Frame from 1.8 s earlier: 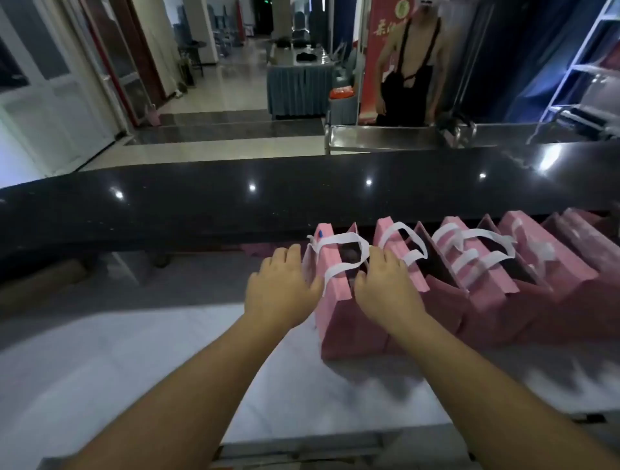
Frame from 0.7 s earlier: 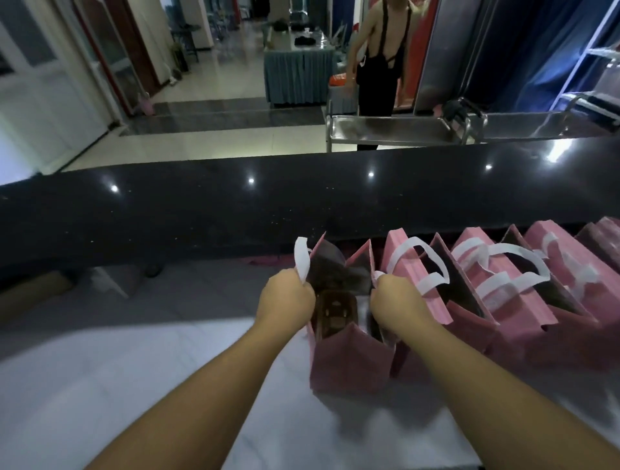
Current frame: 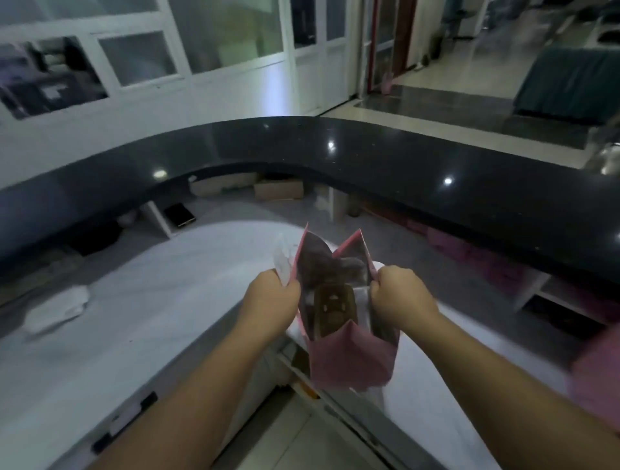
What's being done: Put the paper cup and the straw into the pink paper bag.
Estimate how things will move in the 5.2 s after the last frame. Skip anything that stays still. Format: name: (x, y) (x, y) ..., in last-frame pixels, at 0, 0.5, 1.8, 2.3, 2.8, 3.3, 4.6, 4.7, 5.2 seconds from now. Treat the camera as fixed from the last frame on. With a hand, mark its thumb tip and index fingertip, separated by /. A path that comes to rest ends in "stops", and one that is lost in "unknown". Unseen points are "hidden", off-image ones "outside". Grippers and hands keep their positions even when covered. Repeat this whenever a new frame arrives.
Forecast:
pink paper bag with white handles: (344, 318) (121, 358) outside outside outside outside outside outside outside
left hand: (294, 275)/(296, 293) (28, 348)/(34, 370) outside outside outside outside outside outside outside
right hand: (381, 283)/(377, 289) (161, 304)/(159, 313) outside outside outside outside/(3, 335) outside/(2, 337) outside outside

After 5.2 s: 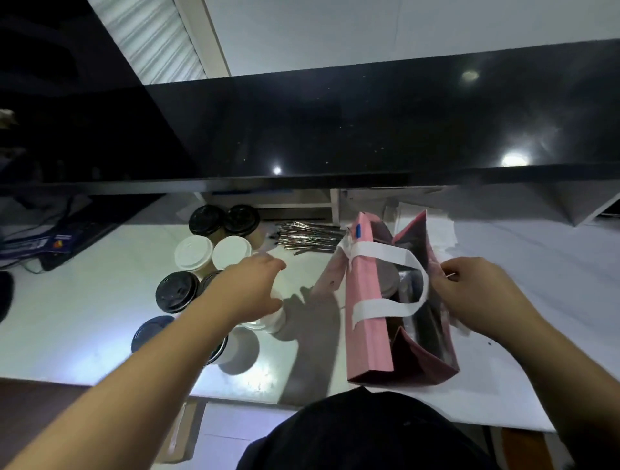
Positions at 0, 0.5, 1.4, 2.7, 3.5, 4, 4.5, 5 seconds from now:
pink paper bag with white handles: (395, 308) (396, 306) (412, 318) (402, 303) (397, 298) stops
white paper cup with white lid: (267, 315) (283, 286) (427, 309) (408, 338) (390, 328) stops
wrapped black straw: hidden hidden hidden hidden hidden hidden (327, 259) (314, 255)
left hand: (278, 299)/(283, 264) (282, 304)/(285, 257) (412, 324)/(420, 282) (389, 328)/(417, 315) (305, 251)/(309, 248) (301, 252)/(307, 250) (312, 262)/(317, 261) (290, 269)/(298, 268)
right hand: (430, 267)/(439, 296) (432, 267)/(437, 293) (458, 270)/(481, 302) (453, 274)/(463, 299) (434, 273)/(443, 300) (435, 276)/(449, 301) (435, 277)/(446, 302) (433, 267)/(442, 298)

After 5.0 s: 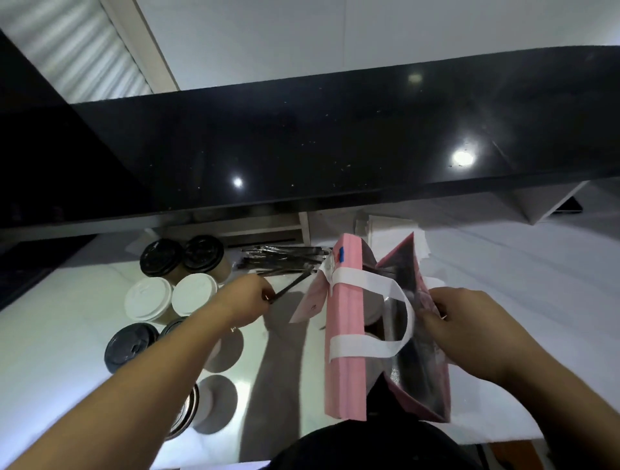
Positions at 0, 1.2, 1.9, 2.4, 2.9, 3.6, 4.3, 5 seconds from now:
pink paper bag with white handles: (381, 334) (393, 347) (392, 339) (380, 341) (381, 335) (375, 337) (372, 316) (376, 308)
white paper cup with white lid: (372, 305) (372, 305) (372, 305) (374, 305) (385, 302) (400, 319) (393, 312) (393, 312)
white paper cup with white lid: (380, 367) (380, 367) (380, 367) (365, 355) (350, 343) (342, 322) (334, 320) (334, 320)
wrapped black straw: (289, 286) (422, 332) (424, 378) (407, 358) (395, 364) hidden hidden (374, 329)
left hand: (263, 304)/(272, 301) (420, 323)/(415, 331) (374, 356)/(343, 307) (387, 347)/(349, 317) (350, 296)/(348, 274) (343, 298)/(342, 266) (304, 277)/(315, 270) (305, 266)/(312, 268)
right hand: (418, 296)/(431, 328) (441, 302)/(456, 330) (414, 289)/(427, 255) (400, 260)/(393, 258) (443, 271)/(448, 288) (446, 319)/(453, 340) (402, 248)/(398, 242) (368, 252)/(377, 248)

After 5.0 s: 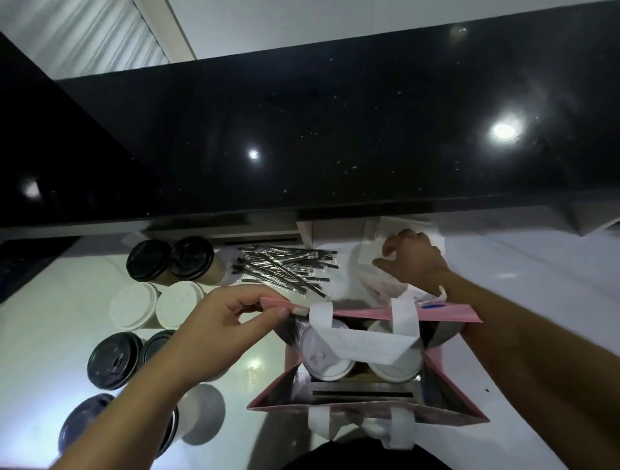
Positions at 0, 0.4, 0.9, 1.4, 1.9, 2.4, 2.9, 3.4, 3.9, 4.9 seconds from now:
pink paper bag with white handles: (366, 366) (364, 366) (365, 369) (359, 381) (354, 384) (351, 386) (357, 386) (359, 397) (361, 402) (363, 385)
white paper napkin: (402, 242) (390, 256) (430, 254) (587, 327) (385, 417) (352, 352) (353, 336) (369, 356) (369, 356) hidden
left hand: (285, 307)/(295, 305) (283, 306)/(292, 303) (282, 294)/(296, 289) (283, 291)/(297, 291) (283, 277)/(292, 283) (281, 278)/(286, 295) (284, 281)/(292, 296) (281, 306)/(285, 299) (274, 401)/(273, 359) (284, 367)/(290, 355)
right hand: (375, 262)/(385, 257) (396, 254)/(389, 260) (471, 235)/(467, 230) outside (382, 311)/(372, 316) (352, 301)/(326, 277) (351, 371)/(345, 370) (444, 363)/(427, 377) (447, 412)/(428, 366) (438, 368)/(435, 340)

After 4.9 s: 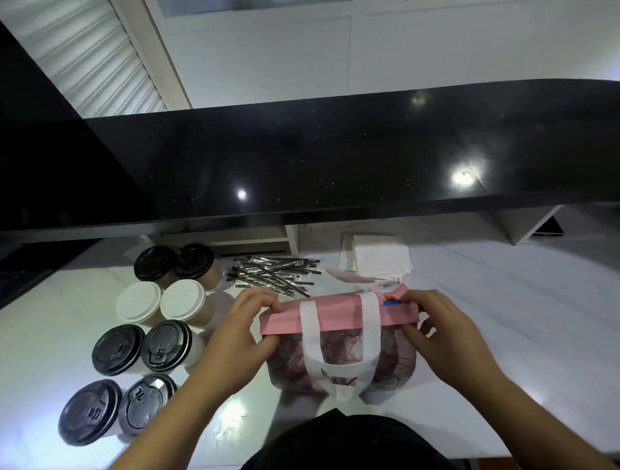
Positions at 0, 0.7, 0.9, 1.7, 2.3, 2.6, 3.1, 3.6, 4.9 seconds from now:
pink paper bag with white handles: (341, 341) (342, 342) (342, 342) (343, 349) (341, 346) (337, 346) (339, 326) (226, 133) (175, 106)
left hand: (277, 331)/(283, 314) (270, 329)/(306, 304) (310, 318)/(320, 303) (311, 316)/(316, 309) (279, 306)/(288, 301) (280, 303)/(291, 294) (261, 263)/(252, 253) (207, 169)/(208, 139) (199, 171)/(188, 133)
right hand: (400, 329)/(395, 302) (394, 319)/(381, 304) (371, 319)/(367, 305) (402, 323)/(401, 315) (397, 326)/(392, 301) (382, 324)/(364, 303) (390, 260)/(407, 271) (270, 57)/(280, 50) (201, 85)/(230, 88)

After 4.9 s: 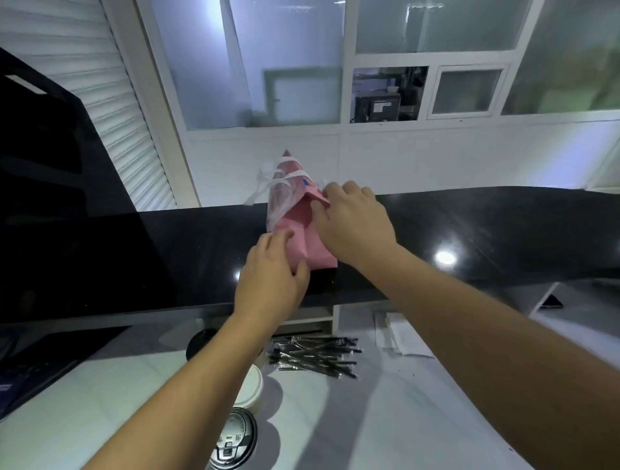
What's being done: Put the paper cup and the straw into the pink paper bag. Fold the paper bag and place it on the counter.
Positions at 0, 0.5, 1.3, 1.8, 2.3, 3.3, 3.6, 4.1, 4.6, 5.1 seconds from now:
pink paper bag with white handles: hidden hidden hidden hidden hidden hidden hidden outside outside (457, 463)
left hand: (301, 260)/(290, 231) (428, 341)/(418, 300) unknown
right hand: (319, 201)/(329, 202) (464, 332)/(475, 310) unknown

